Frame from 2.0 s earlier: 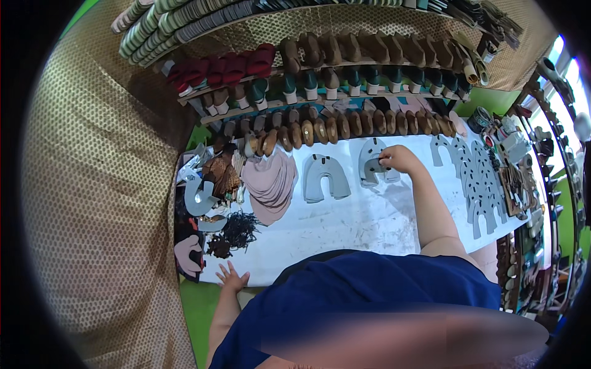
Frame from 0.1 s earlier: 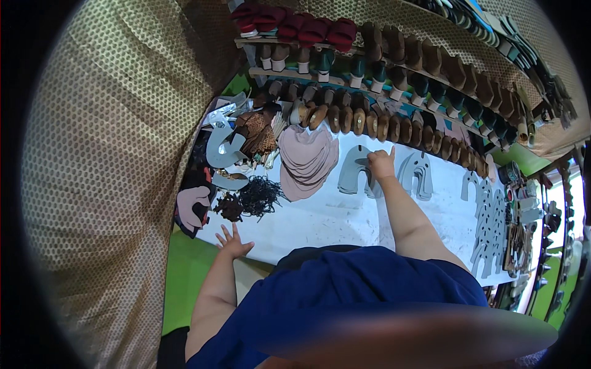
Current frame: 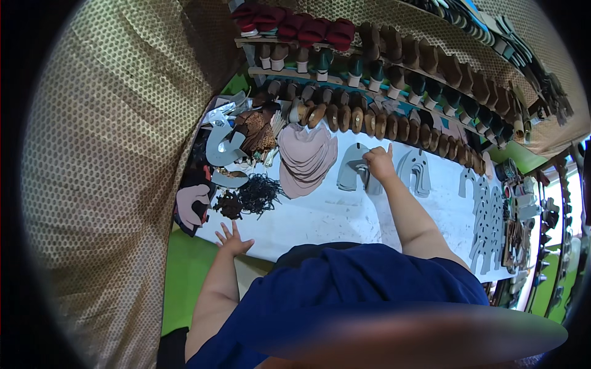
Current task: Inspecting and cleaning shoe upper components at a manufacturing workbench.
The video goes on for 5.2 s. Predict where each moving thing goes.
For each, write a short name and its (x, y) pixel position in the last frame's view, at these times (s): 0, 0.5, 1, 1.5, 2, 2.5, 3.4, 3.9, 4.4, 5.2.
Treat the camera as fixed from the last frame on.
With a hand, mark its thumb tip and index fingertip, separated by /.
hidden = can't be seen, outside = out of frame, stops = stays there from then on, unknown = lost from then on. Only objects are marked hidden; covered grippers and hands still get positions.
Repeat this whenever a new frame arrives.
grey U-shaped shoe upper with black tab: (358, 155) (381, 199) (312, 218) stops
thin black strip: hidden hidden hidden hidden hidden hidden (250, 214) (253, 212) (342, 210) (318, 213)
right hand: (371, 163)/(367, 161) (386, 189)/(381, 192) (315, 227)/(306, 222) (340, 230)/(333, 224) (346, 235)/(335, 233) (344, 232)/(335, 230) (250, 216)/(254, 214) (261, 214)/(262, 213) (345, 215)/(344, 213) (321, 216)/(320, 213)

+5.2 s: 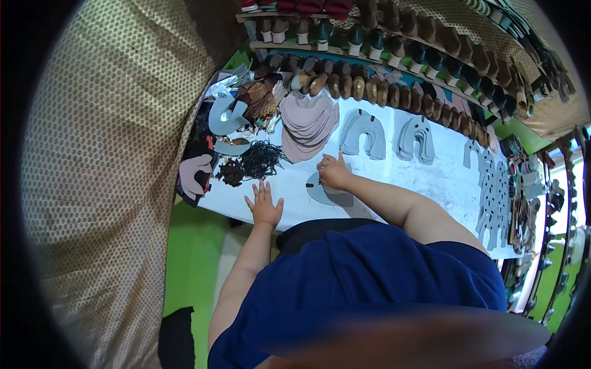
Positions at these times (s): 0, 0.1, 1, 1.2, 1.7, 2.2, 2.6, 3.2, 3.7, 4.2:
left hand: (281, 200)/(266, 184) (281, 200)/(266, 184) (288, 203)/(283, 185) (306, 198)/(303, 183) (312, 190)/(308, 189) (317, 183)/(315, 183) stops

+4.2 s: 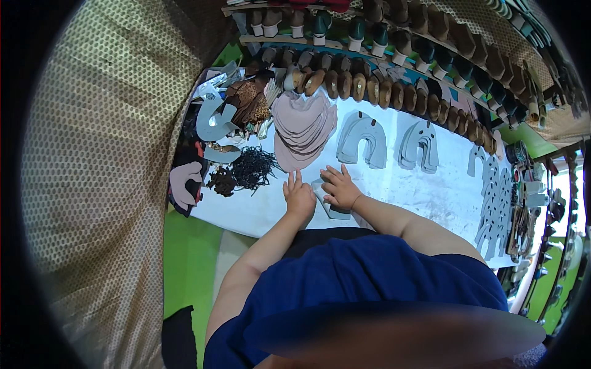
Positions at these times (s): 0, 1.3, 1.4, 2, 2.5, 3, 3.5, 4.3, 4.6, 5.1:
grey U-shaped shoe upper with black tab: (319, 190) (317, 192) (316, 192) (317, 193) (311, 193) (313, 190) (320, 189) (316, 186) (299, 192) (317, 189)
left hand: (311, 190)/(309, 190) (302, 196)/(301, 193) (299, 197)/(297, 188) (313, 209)/(313, 189) (292, 212)/(286, 189) (222, 201)/(216, 192) (212, 189)/(211, 182) (238, 181)/(235, 183) (272, 196)/(267, 198) (285, 219)/(290, 199)
right hand: (324, 199)/(325, 188) (323, 195)/(322, 180) (325, 189)/(323, 174) (324, 189)/(324, 174) (324, 186)/(326, 172) (341, 191)/(337, 172) (348, 202)/(352, 183) (304, 188)/(310, 181) (277, 186)/(277, 186) (324, 199)/(325, 195)

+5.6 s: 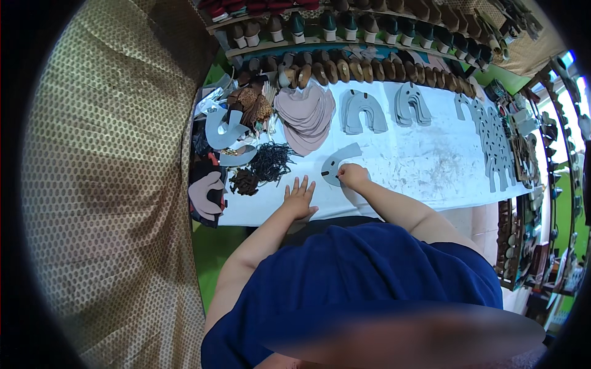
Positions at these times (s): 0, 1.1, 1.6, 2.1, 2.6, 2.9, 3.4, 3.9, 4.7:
left hand: (316, 210)/(313, 183) (327, 183)/(319, 175) (327, 179)/(320, 173) (329, 182)/(322, 181) (331, 184)/(329, 182) (324, 182)/(325, 178) (328, 180)/(327, 177) (333, 180)/(333, 179) (332, 178)/(337, 174)
right hand: (341, 177)/(340, 176) (343, 195)/(338, 179) (343, 194)/(337, 180) (343, 193)/(337, 178) (343, 193)/(339, 180) (343, 192)/(339, 180) stops

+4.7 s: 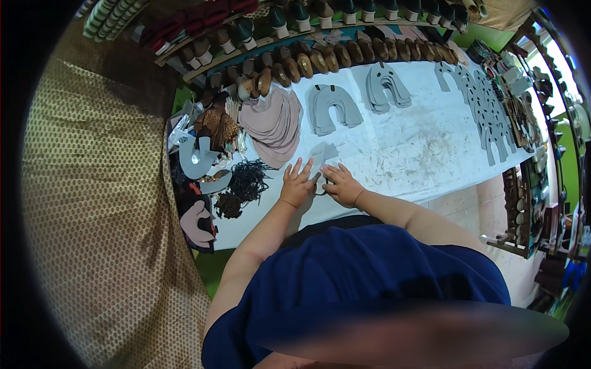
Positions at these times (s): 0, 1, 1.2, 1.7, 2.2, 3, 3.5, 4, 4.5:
grey U-shaped shoe upper with black tab: (317, 168) (312, 173) (309, 177) (311, 175) (311, 172) stops
left hand: (313, 184)/(317, 179) (312, 200)/(311, 178) (289, 212)/(282, 190) (264, 230)/(236, 218) (266, 232)/(239, 215) (265, 231)/(240, 213) unknown
right hand: (329, 193)/(326, 189) (328, 192)/(321, 172) (329, 200)/(319, 184) (327, 192)/(321, 170) (327, 191)/(321, 181) (328, 182)/(329, 178) (326, 178)/(326, 174) (325, 176)/(326, 174) (325, 173)/(327, 173)

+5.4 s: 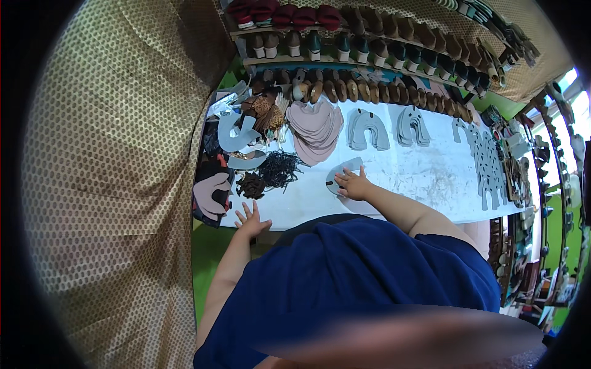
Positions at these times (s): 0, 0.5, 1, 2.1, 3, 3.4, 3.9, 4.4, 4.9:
right hand: (338, 192)/(336, 177) (343, 197)/(338, 184) (344, 192)/(343, 188) (348, 192)/(337, 188) (347, 187)/(338, 184) (347, 192)/(341, 189) (344, 187)/(335, 181) (340, 184)/(330, 176) (335, 183)/(332, 182)

